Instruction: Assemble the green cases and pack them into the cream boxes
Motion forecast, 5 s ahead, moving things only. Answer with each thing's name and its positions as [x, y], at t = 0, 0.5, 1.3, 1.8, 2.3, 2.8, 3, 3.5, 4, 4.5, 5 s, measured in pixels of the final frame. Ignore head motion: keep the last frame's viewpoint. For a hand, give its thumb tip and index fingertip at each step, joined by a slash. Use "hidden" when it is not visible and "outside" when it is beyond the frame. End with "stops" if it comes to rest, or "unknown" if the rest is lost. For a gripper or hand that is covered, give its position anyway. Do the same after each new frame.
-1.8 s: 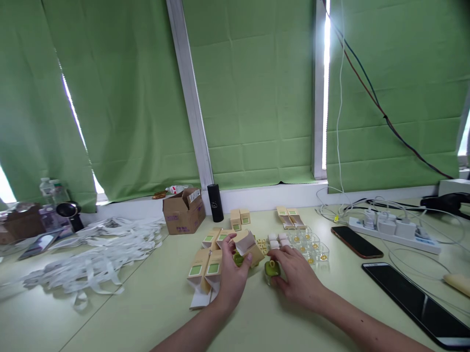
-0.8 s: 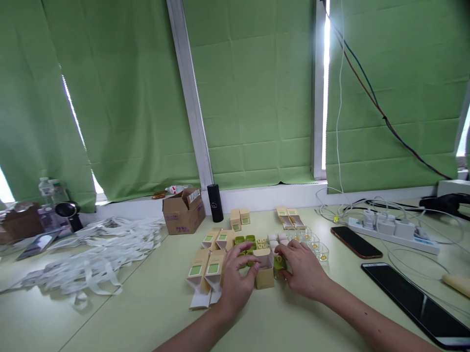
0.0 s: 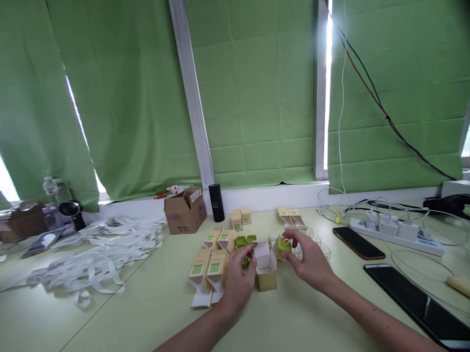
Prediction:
cream cardboard box: [267, 271] [270, 274] [270, 274] [270, 275] [270, 277] [271, 280] [271, 280] [272, 280] [272, 279] stops
green case with clear cover: [283, 246] [278, 240] [278, 241] [278, 243] [272, 254] [270, 260] [269, 260] [271, 261] [270, 265] [271, 268] [269, 270]
left hand: [256, 257]/[256, 244] [256, 260]/[258, 244] [254, 263]/[259, 244] [253, 268]/[257, 244] stops
right hand: [286, 251]/[283, 239] [284, 245]/[286, 234] [284, 244]/[285, 234] [283, 246]/[283, 237] [275, 260]/[275, 246] [275, 265]/[274, 260] [274, 262]/[272, 260] [276, 251]/[272, 256] [275, 255]/[270, 261] [272, 261]/[265, 267] [275, 254]/[268, 259]

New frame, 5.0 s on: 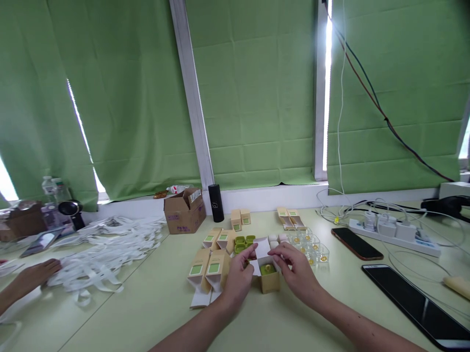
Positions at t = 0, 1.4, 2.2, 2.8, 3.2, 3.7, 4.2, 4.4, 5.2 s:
left hand: [254, 270]/[258, 244] [265, 263]/[259, 245] [264, 265]/[259, 245] [263, 264]/[256, 250] [264, 262]/[259, 259] [263, 263]/[259, 264] [257, 264]/[258, 265] [258, 267]/[259, 268] [257, 273]/[258, 278]
right hand: [274, 254]/[267, 259] [274, 252]/[276, 251] [267, 260]/[270, 252] [266, 259]/[270, 254] [267, 259]/[268, 255] [273, 258]/[271, 259] [274, 263]/[272, 267] [275, 264]/[272, 270] [278, 270]/[273, 275]

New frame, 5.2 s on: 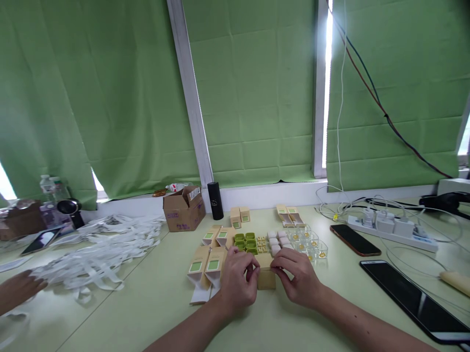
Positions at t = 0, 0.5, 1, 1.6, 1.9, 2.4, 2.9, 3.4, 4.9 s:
cream cardboard box: [266, 272] [266, 272] [266, 271] [267, 272] [266, 272] [268, 270] [268, 271] [270, 270] [250, 214]
left hand: [256, 270]/[257, 275] [258, 269]/[256, 276] [258, 266]/[256, 276] [251, 257]/[254, 267] [250, 257]/[257, 259] [249, 256]/[257, 259] [251, 261]/[257, 270] [259, 262]/[259, 250] [253, 216]/[252, 210]
right hand: [277, 266]/[272, 272] [278, 269]/[274, 275] [278, 270]/[275, 276] [281, 264]/[276, 259] [280, 262]/[276, 256] [282, 270]/[274, 260] [282, 260]/[274, 249] [289, 267]/[280, 264] [287, 269]/[275, 261]

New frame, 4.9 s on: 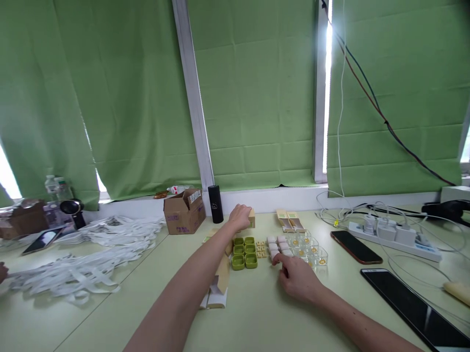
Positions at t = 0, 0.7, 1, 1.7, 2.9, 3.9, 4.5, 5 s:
green case shell: [250, 261] [250, 261] [250, 261] [250, 261] [252, 260] [262, 259] [267, 258] [262, 253]
left hand: [253, 220]/[252, 214] [253, 233]/[254, 221] [259, 240]/[256, 226] [257, 235]/[253, 223] [243, 267]/[244, 272] [244, 273]/[253, 276] [253, 268]/[268, 264] [255, 262]/[260, 250]
right hand: [286, 275]/[275, 267] [285, 277]/[274, 268] [284, 276]/[273, 269] [284, 277]/[273, 269] [281, 278]/[274, 273] [273, 271]/[267, 253] [268, 267]/[265, 253] [268, 273]/[262, 246]

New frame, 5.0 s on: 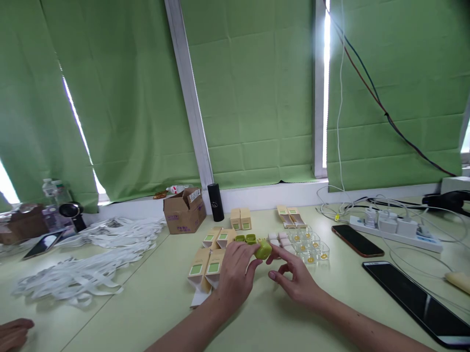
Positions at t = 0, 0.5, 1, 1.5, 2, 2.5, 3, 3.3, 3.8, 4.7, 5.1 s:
green case shell: [263, 250] [262, 249] [266, 254] [265, 255] [251, 245] [250, 246] [251, 246] [250, 246] [250, 245] [254, 250] [257, 252]
small gold metal piece: hidden hidden hidden hidden hidden hidden hidden hidden [267, 264] [265, 244] [266, 249]
left hand: [257, 259]/[261, 247] [258, 256]/[255, 243] [266, 264]/[265, 254] [264, 267]/[264, 246] [254, 257]/[247, 240] [253, 257]/[247, 240] [254, 257]/[247, 240] [253, 255]/[247, 239] [251, 255]/[246, 239] [255, 261]/[252, 242] [257, 262]/[254, 243]
right hand: [270, 270]/[263, 243] [270, 273]/[265, 240] [271, 265]/[265, 244] [271, 265]/[267, 242] [277, 257]/[270, 261] [273, 255]/[269, 254] [268, 255]/[266, 253] [274, 263]/[266, 261] [268, 258]/[267, 262] [270, 246]/[268, 247] [268, 249]/[269, 249]

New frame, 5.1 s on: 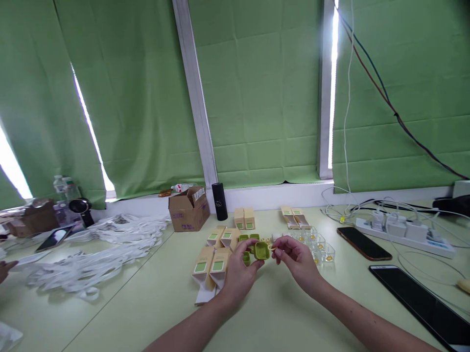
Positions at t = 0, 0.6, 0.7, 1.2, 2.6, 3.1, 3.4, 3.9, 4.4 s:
small gold metal piece: [271, 248] [267, 255] [267, 255] [267, 257] [268, 258] hidden hidden hidden hidden
left hand: [262, 261]/[259, 243] [264, 266]/[264, 246] [264, 267]/[265, 247] [264, 268]/[266, 248] [263, 268]/[268, 250] [265, 262]/[267, 245] [262, 265]/[264, 242] [262, 252]/[263, 254] [264, 252]/[263, 257]
right hand: [274, 248]/[274, 249] [276, 255]/[269, 254] [277, 254]/[269, 254] [275, 254]/[270, 258] [275, 259]/[268, 259] [275, 264]/[266, 244] stops

